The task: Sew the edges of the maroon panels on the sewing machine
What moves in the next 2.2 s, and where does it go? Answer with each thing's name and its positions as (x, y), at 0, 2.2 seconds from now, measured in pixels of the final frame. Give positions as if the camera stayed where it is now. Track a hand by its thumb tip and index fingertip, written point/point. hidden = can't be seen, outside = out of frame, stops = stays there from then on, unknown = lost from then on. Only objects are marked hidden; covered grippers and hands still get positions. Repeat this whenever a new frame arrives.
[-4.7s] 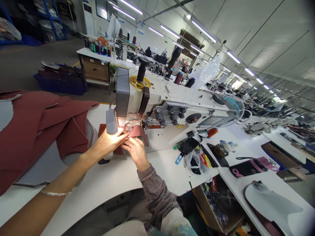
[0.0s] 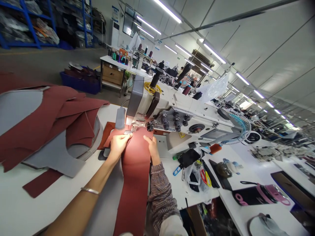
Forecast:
maroon panel with grey backing: (133, 177) (130, 192)
right hand: (144, 136)/(144, 134) (137, 223)/(125, 213)

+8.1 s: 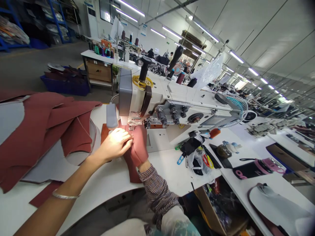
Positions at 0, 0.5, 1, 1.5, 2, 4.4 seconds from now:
maroon panel with grey backing: (137, 148) (135, 145) (137, 136) (137, 132) (135, 130) (117, 137)
left hand: (131, 139)/(133, 140) (134, 142)/(133, 140) (134, 144)/(133, 140) (128, 136)/(130, 135) (127, 134)/(128, 134) (121, 188)/(124, 184)

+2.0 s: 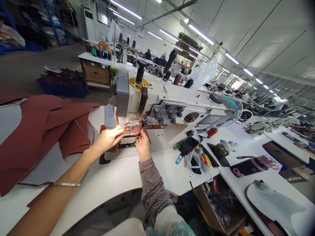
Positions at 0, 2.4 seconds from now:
maroon panel with grey backing: (134, 130) (116, 138)
left hand: (126, 135)/(127, 135) (121, 188)/(124, 184)

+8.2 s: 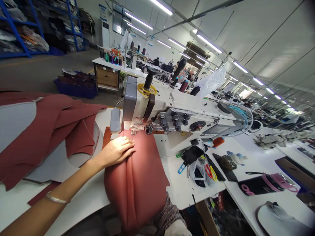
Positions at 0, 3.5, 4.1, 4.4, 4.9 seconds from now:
maroon panel with grey backing: (137, 177) (139, 141) (139, 136) stops
left hand: (134, 148)/(135, 144) (136, 148)/(133, 144) (129, 140)/(133, 140) (127, 140)/(131, 139) (128, 134)/(129, 135)

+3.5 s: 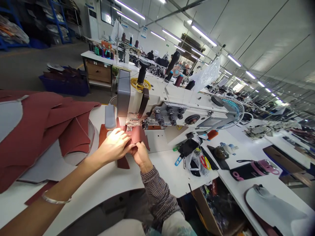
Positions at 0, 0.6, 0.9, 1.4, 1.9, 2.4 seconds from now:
maroon panel with grey backing: (136, 137) (136, 132) (134, 130) (136, 130) (117, 126) (117, 128)
left hand: (134, 144)/(130, 140) (126, 136)/(130, 135) (124, 136)/(128, 135) (125, 130)/(126, 131) (79, 123)/(81, 120) (37, 151)/(31, 154)
right hand: (133, 143)/(136, 140) (137, 136)/(137, 138) (141, 130)/(140, 131) (141, 131)/(142, 132) (142, 129)/(141, 129) (142, 134)/(141, 135)

